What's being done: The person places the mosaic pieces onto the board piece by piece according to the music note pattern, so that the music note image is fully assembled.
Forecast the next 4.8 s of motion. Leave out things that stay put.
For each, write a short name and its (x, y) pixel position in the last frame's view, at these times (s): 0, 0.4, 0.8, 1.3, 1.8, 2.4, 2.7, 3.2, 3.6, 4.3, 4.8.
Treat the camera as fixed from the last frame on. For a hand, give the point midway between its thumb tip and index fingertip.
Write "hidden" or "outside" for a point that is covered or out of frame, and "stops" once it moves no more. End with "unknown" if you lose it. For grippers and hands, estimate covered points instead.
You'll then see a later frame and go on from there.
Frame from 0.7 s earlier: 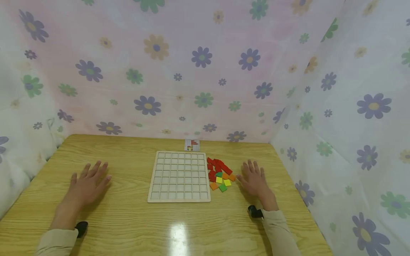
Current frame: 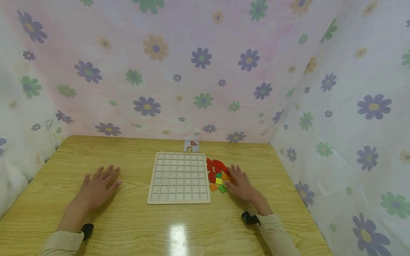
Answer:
left hand: (123, 175) (134, 179) (143, 183) (153, 182) (157, 180) (157, 176) stops
right hand: (231, 175) (223, 177) (217, 175) (222, 166) (224, 163) (225, 164) (224, 165) (224, 166) (224, 165) (224, 162) (222, 162)

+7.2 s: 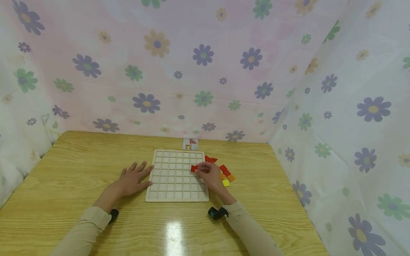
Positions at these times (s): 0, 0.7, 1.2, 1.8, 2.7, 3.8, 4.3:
red square mosaic tile: (194, 169) (187, 158) (183, 155) (181, 154) stops
right hand: (199, 170) (192, 159) (188, 154) (186, 154) (184, 154) (186, 152) (197, 152)

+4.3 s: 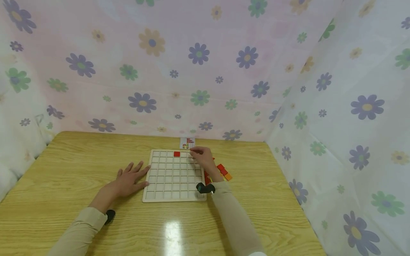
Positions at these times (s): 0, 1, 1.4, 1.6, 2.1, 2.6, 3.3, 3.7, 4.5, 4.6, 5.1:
red triangular mosaic tile: (211, 159) (211, 159) (211, 159) (211, 159) (210, 160) (210, 162) (210, 163) (210, 162) (204, 158) stops
right hand: (194, 151) (215, 157) (215, 159) (215, 159) (213, 160) (212, 162) (213, 163) (212, 163) (206, 160) stops

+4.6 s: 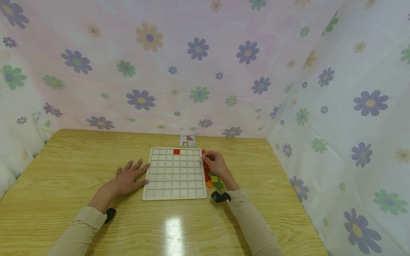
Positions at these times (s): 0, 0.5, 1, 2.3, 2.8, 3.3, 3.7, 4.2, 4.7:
red triangular mosaic tile: (204, 156) (203, 155) (195, 160) (184, 159) (184, 157) (185, 152) (187, 151) (184, 151) (183, 152)
right hand: (206, 158) (204, 156) (198, 160) (188, 159) (187, 157) (189, 152) (190, 150) (188, 151) (186, 152)

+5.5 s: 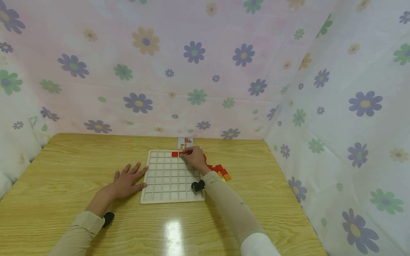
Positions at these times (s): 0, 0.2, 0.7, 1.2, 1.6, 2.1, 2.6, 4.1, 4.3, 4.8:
right hand: (184, 155) (184, 155) (183, 155) (186, 152) (193, 148) (208, 151) (214, 160) (208, 165) stops

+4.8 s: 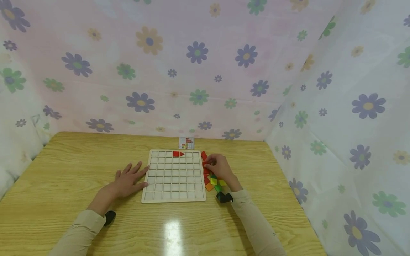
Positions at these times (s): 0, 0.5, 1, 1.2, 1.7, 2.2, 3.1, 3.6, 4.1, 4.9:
red square mosaic tile: (205, 164) (198, 166) (188, 167) (185, 166) (179, 163) (177, 160) stops
right hand: (208, 165) (201, 165) (192, 167) (189, 166) (183, 163) (181, 159) (180, 159) (180, 160) (180, 159) (204, 167)

